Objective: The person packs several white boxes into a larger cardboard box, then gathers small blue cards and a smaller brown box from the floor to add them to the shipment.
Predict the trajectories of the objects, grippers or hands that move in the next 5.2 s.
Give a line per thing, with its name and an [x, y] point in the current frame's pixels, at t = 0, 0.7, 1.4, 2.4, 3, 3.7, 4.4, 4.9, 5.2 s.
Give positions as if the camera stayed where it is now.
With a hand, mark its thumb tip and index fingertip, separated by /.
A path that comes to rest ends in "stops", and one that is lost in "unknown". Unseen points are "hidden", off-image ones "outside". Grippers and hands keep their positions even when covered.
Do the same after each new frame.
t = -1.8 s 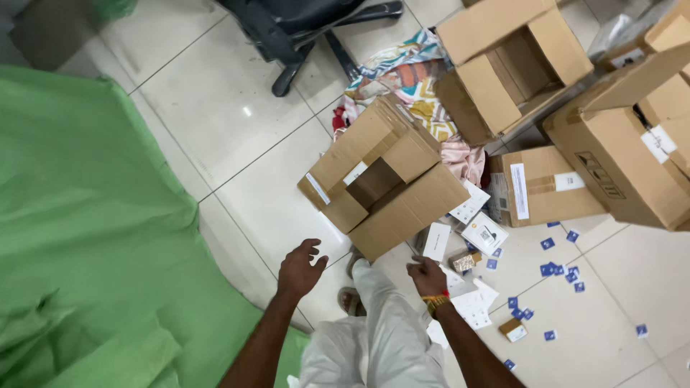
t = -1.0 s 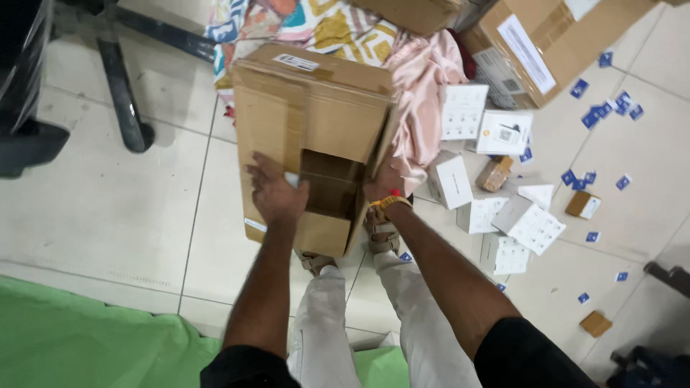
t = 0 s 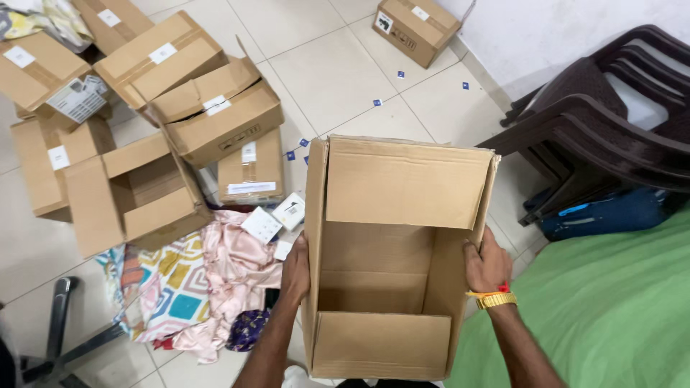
open cardboard shipping box: [394, 259] [362, 72] [301, 89] [203, 214] [222, 220] [210, 229] [210, 219] stops
white product box: [291, 167] [291, 167] [291, 167] [291, 167] [231, 339] [208, 227] [193, 183] [192, 193] [184, 204]
white product box: [223, 296] [223, 296] [223, 296] [223, 296] [223, 296] [223, 296] [223, 296] [223, 296] [234, 326]
left hand: [300, 240]/[306, 235] [341, 140]/[312, 145] [298, 141]/[275, 166] [272, 244]/[271, 262] [247, 322]/[241, 369] [223, 229]/[218, 258] [214, 191]/[208, 210] [234, 223]/[226, 224] [245, 318]/[251, 355]
right hand: [471, 245]/[478, 225] [381, 41]/[381, 8] [332, 55]/[323, 47] [171, 168]/[153, 176] [171, 203]/[153, 210] [199, 174]/[183, 180] [216, 179]/[173, 175] [205, 170]/[173, 185] [203, 182]/[165, 190]

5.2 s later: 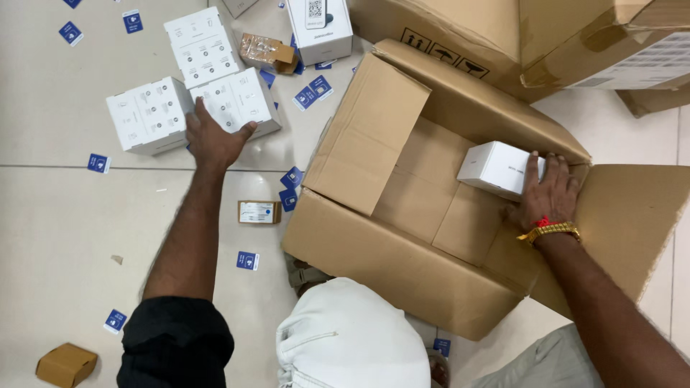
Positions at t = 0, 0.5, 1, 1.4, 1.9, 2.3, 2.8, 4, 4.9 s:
open cardboard shipping box: [437, 194] [437, 194] [437, 194] [437, 194] [437, 194] [437, 194] [437, 194] [398, 219] [392, 218]
white product box: [499, 170] [520, 148] [539, 153] [544, 178] [505, 189] [505, 189] [507, 189] [494, 187] [494, 187]
white product box: [237, 103] [228, 97] [293, 129] [453, 213] [449, 227] [464, 230] [454, 231] [479, 214] [495, 210]
left hand: [257, 126]/[197, 97] [251, 108]/[186, 95] [251, 165]/[250, 103] [406, 216]/[394, 185] [421, 225]/[408, 195] [439, 235]/[437, 184] [446, 265]/[439, 209] [442, 237]/[436, 239] [471, 222]/[448, 173]
right hand: [505, 210]/[538, 151] [502, 200]/[527, 150] [516, 186]/[527, 124] [484, 170]/[482, 129] [505, 240]/[534, 191] [493, 244]/[520, 185] [505, 219]/[494, 168] [494, 240]/[534, 181] [475, 233]/[553, 194]

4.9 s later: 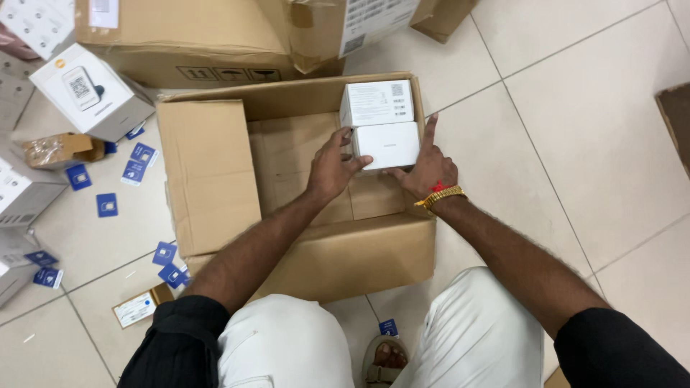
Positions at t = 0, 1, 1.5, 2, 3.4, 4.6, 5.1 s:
open cardboard shipping box: [302, 183] [302, 199] [302, 199] [302, 199] [139, 295] [132, 278] [101, 293]
white product box: [386, 145] [204, 259] stops
white product box: [13, 262] [13, 262] [13, 262] [25, 247] [226, 275] [181, 340] [181, 340]
white product box: [24, 189] [24, 189] [24, 189] [24, 189] [24, 189] outside outside
left hand: [370, 164]/[344, 131] [137, 335]/[113, 324] [94, 278]/[30, 289] [72, 245]/outside [216, 278]/[206, 237] [74, 214]/[20, 241] outside
right hand: [387, 175]/[438, 117] [381, 211]/[403, 160] [415, 205]/[426, 140] [424, 222]/[445, 146] [264, 266]/[228, 179] [291, 316]/[281, 222] [272, 324]/[262, 230]

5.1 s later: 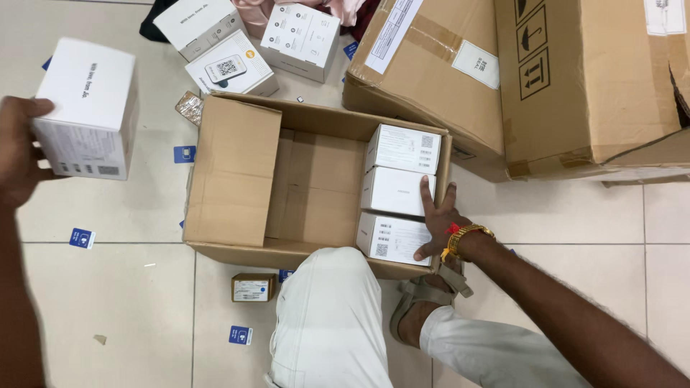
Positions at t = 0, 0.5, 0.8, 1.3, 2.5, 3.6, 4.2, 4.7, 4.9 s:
open cardboard shipping box: [318, 183] [318, 183] [318, 183] [318, 183] [345, 192] [328, 195] stops
white product box: [88, 108] [331, 159] [339, 146] [345, 130] [336, 128] stops
white product box: [232, 69] [232, 69] [232, 69] [232, 69] [232, 69] [282, 41] [289, 8] [317, 215] [327, 182]
left hand: [45, 104]/[71, 115] [362, 144]/[325, 126] [327, 137]/[311, 106] [316, 120]/[317, 123] [283, 211]/[200, 187] [280, 53]/[227, 54] [288, 43]/outside [263, 222]/[288, 218] [292, 187]/[337, 189]
right hand: [417, 263]/[428, 176] [408, 268]/[425, 183] [407, 266]/[425, 181] [404, 260]/[429, 178] [372, 153]/[372, 91] [370, 146]/[365, 91] [367, 147]/[362, 94] [356, 159]/[353, 109] [357, 149]/[350, 104]

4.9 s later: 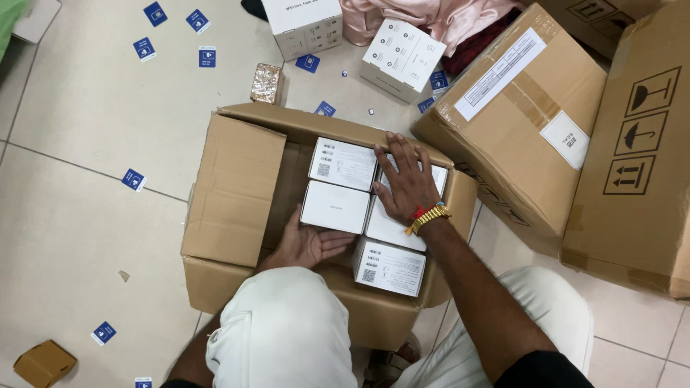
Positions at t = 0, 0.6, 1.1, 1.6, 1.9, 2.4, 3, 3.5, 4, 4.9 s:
white product box: [335, 208] [349, 198] [368, 201] stops
white product box: [402, 59] [402, 59] [402, 59] [431, 61] [380, 85] [335, 271] [348, 267] [359, 267] [353, 260] [357, 248]
white product box: [304, 24] [304, 24] [304, 24] [304, 24] [304, 24] [304, 24] [304, 24] [304, 24] [304, 24] [337, 23]
left hand: [303, 202]/[344, 217] [314, 187]/[325, 209] [407, 106]/[431, 45] [419, 92]/[430, 33] [334, 80]/[359, 85] [296, 250]/[319, 262] [340, 250]/[320, 245] [344, 252]/[338, 234] [339, 248]/[330, 234] [328, 45]/outside
right hand: [373, 188]/[380, 145] [360, 203]/[391, 143] [372, 199]/[403, 144] [378, 203]/[406, 148] [392, 201]/[419, 142] [379, 214]/[401, 155] [379, 218]/[402, 159] [379, 217]/[407, 161] [367, 212]/[399, 161] [373, 207]/[396, 153]

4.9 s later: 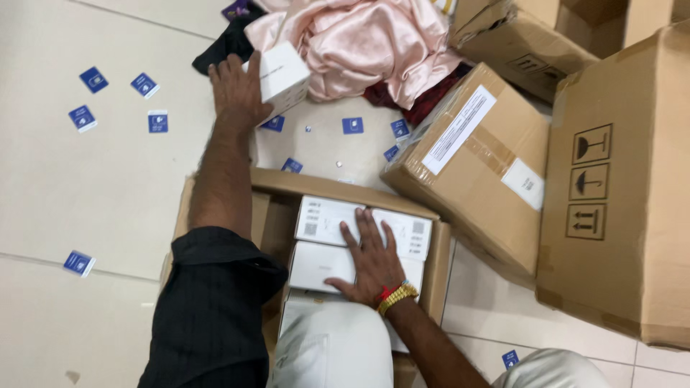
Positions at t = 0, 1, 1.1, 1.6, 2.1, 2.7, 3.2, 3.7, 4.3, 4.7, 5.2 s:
open cardboard shipping box: [307, 275] [307, 275] [307, 275] [315, 315] [311, 293] [292, 316] [301, 291] [301, 291] [306, 277] [282, 289] outside
white product box: [277, 81] [253, 323] [248, 325] [177, 311] [283, 295] [213, 270] [252, 206] [255, 193] [282, 169] stops
left hand: [271, 100]/[256, 44] [223, 332]/[252, 298] [219, 341]/[242, 305] [152, 332]/[107, 272] [231, 310]/[261, 289] [170, 313]/[155, 262] [194, 202]/[232, 212] [233, 219]/[226, 216] [169, 269]/[153, 252] [137, 296]/[137, 280] unknown
right hand: [326, 280]/[347, 221] [328, 278]/[336, 227] [325, 277]/[334, 227] [329, 271]/[339, 224] [331, 272]/[336, 224] [325, 269]/[337, 221] [324, 272]/[336, 223] [319, 271]/[333, 221] [407, 262]/[467, 250] [408, 283]/[416, 274] [76, 333]/[55, 290]

